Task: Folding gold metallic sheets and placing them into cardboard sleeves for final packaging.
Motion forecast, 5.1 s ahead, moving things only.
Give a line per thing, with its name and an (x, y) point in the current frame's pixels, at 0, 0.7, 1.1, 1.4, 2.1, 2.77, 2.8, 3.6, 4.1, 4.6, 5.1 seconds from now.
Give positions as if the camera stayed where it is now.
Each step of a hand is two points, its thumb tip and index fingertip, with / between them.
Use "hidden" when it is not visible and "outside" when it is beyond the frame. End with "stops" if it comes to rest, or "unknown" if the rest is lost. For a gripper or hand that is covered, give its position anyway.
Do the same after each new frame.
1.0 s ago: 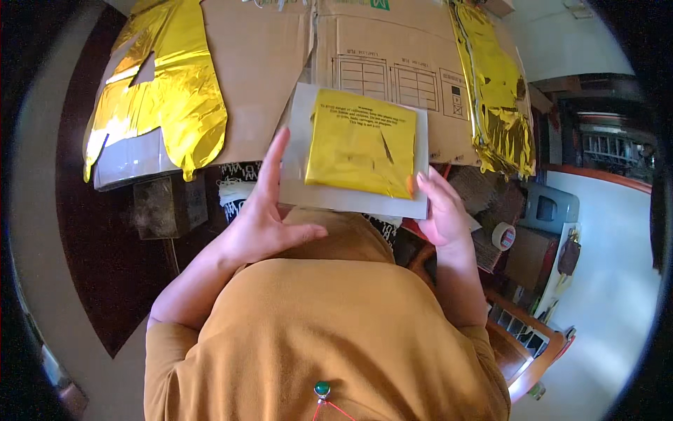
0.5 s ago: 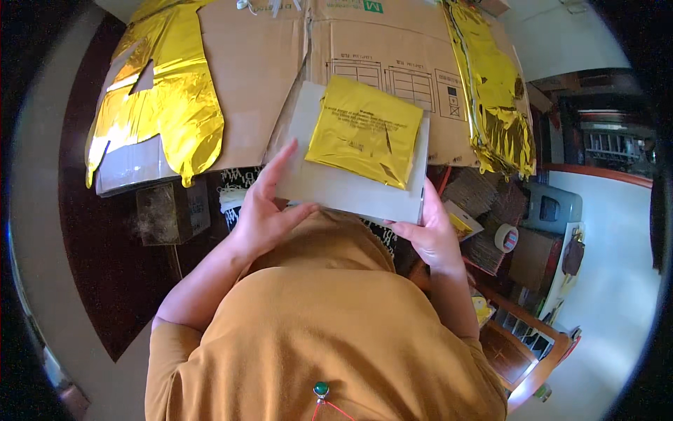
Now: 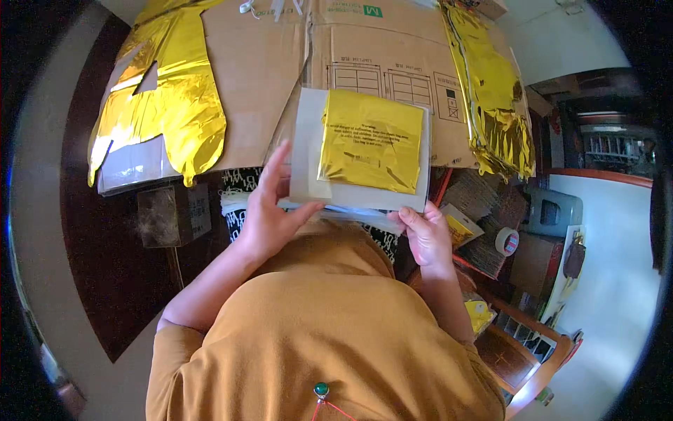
clear sleeve with white card and folded gold foil: (363, 148) (364, 145) (363, 138) (360, 123) (366, 121) (365, 116) (364, 116) (356, 103) (361, 103) stops
thin translucent plastic straw: hidden hidden hidden hidden hidden hidden hidden (312, 13) (376, 35) (410, 133) (409, 126)
left hand: (318, 204)/(298, 152) (325, 205)/(315, 155) (319, 201)/(307, 154) (344, 188)/(361, 133) (335, 176)/(351, 151) (353, 172)/(357, 141) (352, 173)/(357, 142) (359, 162)/(363, 152) (356, 162)/(357, 156) (352, 147)/(355, 139) (355, 146)/(356, 138)
right hand: (403, 206)/(397, 201) (404, 200)/(400, 189) (403, 190)/(400, 185) (397, 176)/(397, 168) (399, 179)/(400, 164) (403, 164)/(399, 161) (403, 163)/(399, 162) (324, 14)/(335, 15) (386, 57)/(388, 56) (415, 157)/(422, 154) (414, 157)/(422, 151)

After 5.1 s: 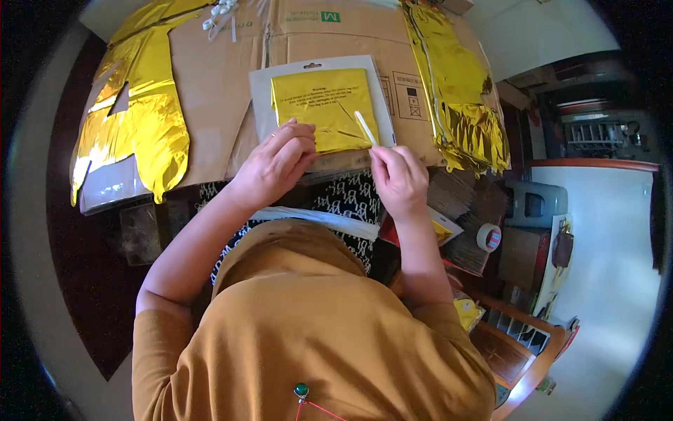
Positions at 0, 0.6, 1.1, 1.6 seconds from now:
left hand: (313, 155)/(312, 147) (313, 157)/(310, 150) (331, 160)/(343, 146) (353, 168)/(373, 150)
right hand: (374, 160)/(380, 153) (370, 149)/(379, 135) (377, 145)/(382, 136) (388, 168)/(395, 161)

